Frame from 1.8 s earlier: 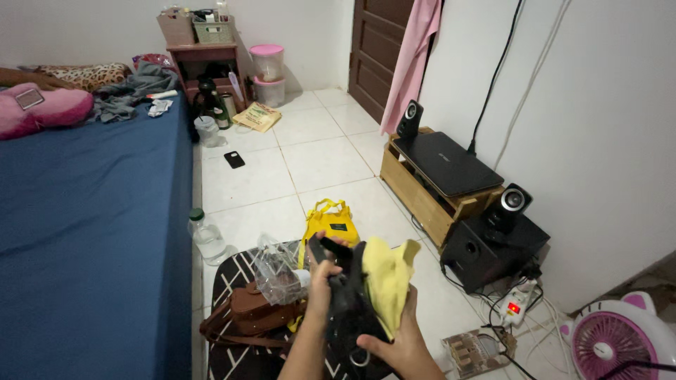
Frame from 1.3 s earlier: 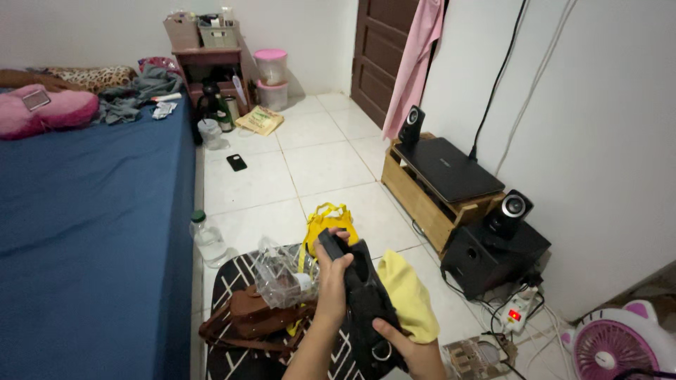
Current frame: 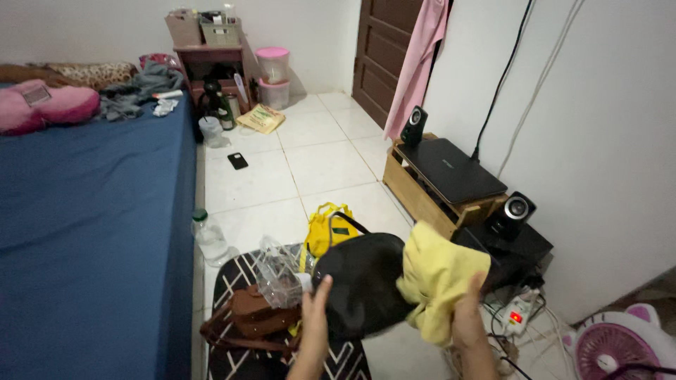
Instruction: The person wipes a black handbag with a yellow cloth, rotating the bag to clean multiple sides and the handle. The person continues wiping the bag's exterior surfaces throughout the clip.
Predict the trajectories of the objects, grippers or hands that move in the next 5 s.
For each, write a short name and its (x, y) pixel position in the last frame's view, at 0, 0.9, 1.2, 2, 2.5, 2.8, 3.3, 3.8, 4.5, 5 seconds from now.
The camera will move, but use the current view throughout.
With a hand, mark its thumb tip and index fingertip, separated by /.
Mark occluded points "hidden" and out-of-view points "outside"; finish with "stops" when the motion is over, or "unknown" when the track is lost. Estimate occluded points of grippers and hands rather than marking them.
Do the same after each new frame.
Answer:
black handbag: (362, 285) (345, 269) (353, 270) (360, 282) (344, 262) (361, 271) (358, 263) (358, 267) (369, 278) (376, 278)
yellow cloth: (439, 277) (397, 297) (456, 294) (366, 277) (428, 331) (461, 267) (364, 324) (471, 305) (364, 344) (429, 273)
left hand: (325, 280)/(320, 282) (300, 275)/(295, 285) (299, 273)/(317, 267) (332, 289)/(324, 280) (296, 270)/(302, 268) (312, 283)/(313, 269) (316, 281)/(308, 272) (305, 274)/(321, 271) (332, 286)/(317, 278) (335, 277)/(330, 264)
right hand: (456, 272)/(432, 264) (419, 333)/(428, 296) (456, 298)/(474, 282) (365, 307)/(366, 286) (447, 330)/(441, 307) (460, 280)/(480, 253) (385, 338)/(373, 326) (501, 301)/(493, 289) (360, 332)/(363, 333) (418, 265)/(436, 248)

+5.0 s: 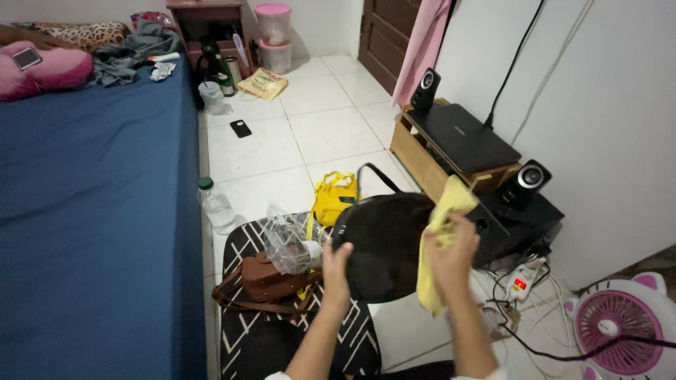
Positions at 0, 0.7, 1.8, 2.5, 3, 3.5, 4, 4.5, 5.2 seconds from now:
black handbag: (386, 246) (376, 237) (364, 229) (386, 240) (368, 221) (388, 234) (391, 256) (406, 234) (393, 254)
yellow cloth: (440, 241) (445, 306) (456, 294) (494, 246) (381, 276) (416, 253) (430, 234) (383, 260) (475, 266)
left hand: (345, 244)/(339, 232) (325, 239)/(322, 236) (310, 236)/(318, 232) (333, 243)/(337, 227) (362, 253)/(328, 227) (391, 277)/(366, 237) (399, 298)/(381, 255) (403, 290)/(397, 257) (383, 297)/(374, 245)
right hand: (429, 233)/(448, 216) (469, 280)/(440, 279) (485, 266)/(461, 259) (535, 238)/(547, 232) (383, 282)/(377, 261) (412, 273)/(414, 250) (423, 243)/(424, 235) (394, 290)/(392, 279) (489, 250)/(504, 227)

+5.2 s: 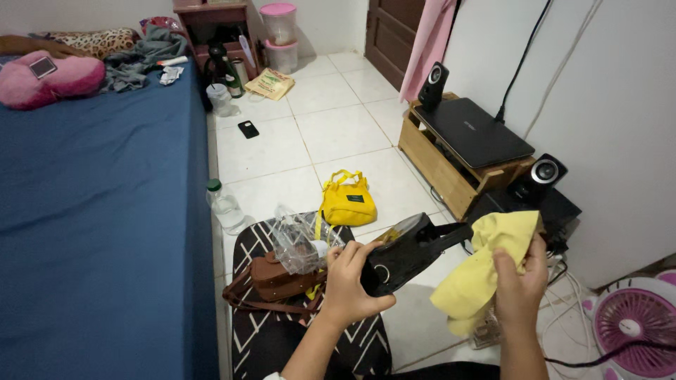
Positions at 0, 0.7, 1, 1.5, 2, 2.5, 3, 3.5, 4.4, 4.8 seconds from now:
black handbag: (399, 254) (403, 265) (403, 265) (402, 261) (405, 277) (409, 270) (406, 265) (401, 263) (398, 259) (407, 260)
yellow cloth: (485, 266) (442, 262) (435, 273) (434, 258) (426, 257) (444, 263) (449, 272) (461, 263) (460, 276) (459, 277)
left hand: (389, 298)/(379, 245) (399, 300)/(393, 249) (401, 300)/(395, 250) (407, 304)/(402, 257) (408, 308)/(403, 257) (403, 307)/(396, 252) (403, 303)/(394, 249) (390, 304)/(380, 253) (390, 297)/(378, 243) (392, 295)/(393, 264)
right hand: (499, 249)/(515, 225) (426, 282)/(431, 262) (430, 282)/(423, 267) (435, 270)/(427, 262) (427, 273)/(421, 270) (448, 268)/(444, 251) (455, 278)/(448, 268) (462, 263)/(457, 260) (471, 257)/(469, 248) (482, 256)/(479, 246)

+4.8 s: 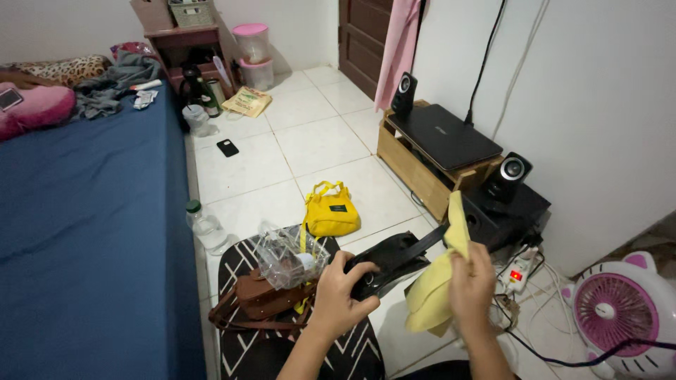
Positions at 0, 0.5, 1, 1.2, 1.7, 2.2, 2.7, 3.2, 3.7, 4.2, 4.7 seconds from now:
black handbag: (387, 264) (400, 268) (382, 252) (386, 276) (377, 259) (381, 266) (368, 249) (336, 234) (371, 249) (359, 245) (373, 282)
yellow cloth: (438, 277) (472, 283) (408, 281) (411, 287) (402, 287) (414, 273) (403, 277) (437, 325) (398, 260) (462, 312) (437, 291)
left hand: (375, 300)/(374, 270) (381, 306)/(366, 280) (400, 309)/(383, 268) (398, 305)/(376, 259) (394, 288)/(379, 245) (399, 289)/(361, 238) (396, 288)/(381, 240) (321, 247)/(292, 224) (349, 261)/(334, 241) (306, 252)/(331, 249) (335, 270)/(356, 273)
right hand: (458, 254)/(455, 244) (484, 269)/(485, 249) (411, 297)/(406, 289) (415, 293)/(404, 272) (395, 295)/(399, 276) (400, 267)/(408, 247) (393, 293)/(398, 275) (469, 280)/(448, 284) (370, 301)/(380, 268) (495, 299)/(481, 280) (406, 303)/(427, 236)

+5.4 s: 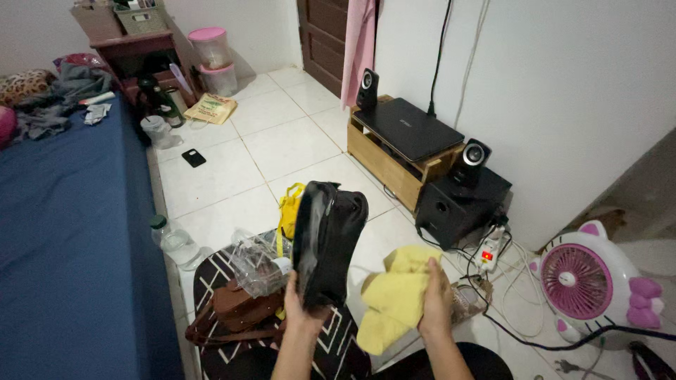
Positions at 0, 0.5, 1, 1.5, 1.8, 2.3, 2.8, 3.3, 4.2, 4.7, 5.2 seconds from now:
black handbag: (327, 245) (330, 248) (356, 253) (348, 260) (357, 256) (320, 248) (303, 247) (355, 249) (352, 268) (330, 253) (344, 273)
yellow cloth: (398, 298) (365, 271) (365, 295) (413, 253) (357, 251) (415, 276) (421, 296) (383, 324) (394, 330) (404, 302) (382, 249)
left hand: (294, 271)/(318, 260) (326, 270)/(342, 268) (301, 240)/(313, 251) (294, 259)/(316, 266) (307, 270)/(309, 272) (260, 269)/(288, 261) (265, 262)/(267, 273) (364, 315)/(334, 277) (308, 258)/(327, 260) (301, 256)/(299, 253) (322, 265)/(309, 268)
right hand: (431, 263)/(418, 268) (341, 297)/(354, 278) (357, 321)/(355, 312) (427, 217)/(418, 211) (344, 278)/(340, 260) (429, 285)/(422, 264) (420, 266)/(422, 261) (391, 261)/(378, 252) (408, 278)/(398, 279) (428, 263)/(416, 266) (372, 245)/(386, 226)

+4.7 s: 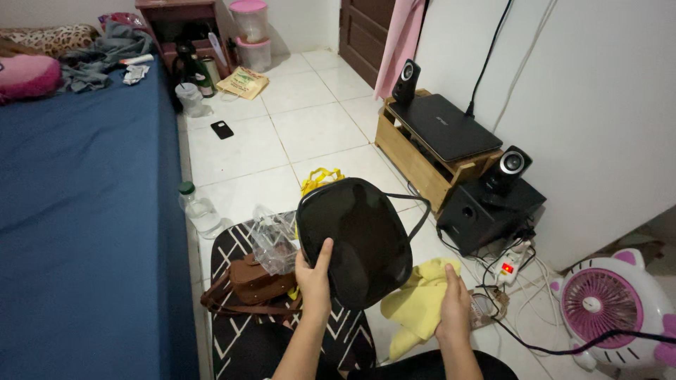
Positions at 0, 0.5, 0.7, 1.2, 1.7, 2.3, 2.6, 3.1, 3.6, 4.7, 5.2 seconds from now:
black handbag: (355, 243) (366, 265) (359, 263) (330, 250) (356, 267) (342, 284) (342, 290) (358, 291) (359, 282) (360, 281) (361, 274)
yellow cloth: (420, 303) (409, 247) (382, 238) (418, 292) (421, 319) (385, 312) (395, 294) (399, 289) (391, 255) stops
left hand: (326, 242)/(323, 239) (345, 253)/(331, 255) (342, 255)/(330, 254) (293, 253)/(303, 256) (315, 257)/(337, 261) (332, 269)/(326, 279) (323, 278)/(311, 283) (348, 293)/(341, 281) (348, 278)/(342, 287) (348, 275)/(342, 283) (364, 290)/(346, 285)
right hand: (452, 267)/(438, 269) (400, 242)/(416, 224) (353, 270)/(354, 236) (441, 305)/(435, 303) (407, 277)/(401, 273) (359, 300)/(367, 293) (395, 261)/(399, 270) (394, 255)/(401, 264) (411, 267)/(409, 270) (404, 294)/(406, 297) (379, 287)/(398, 285)

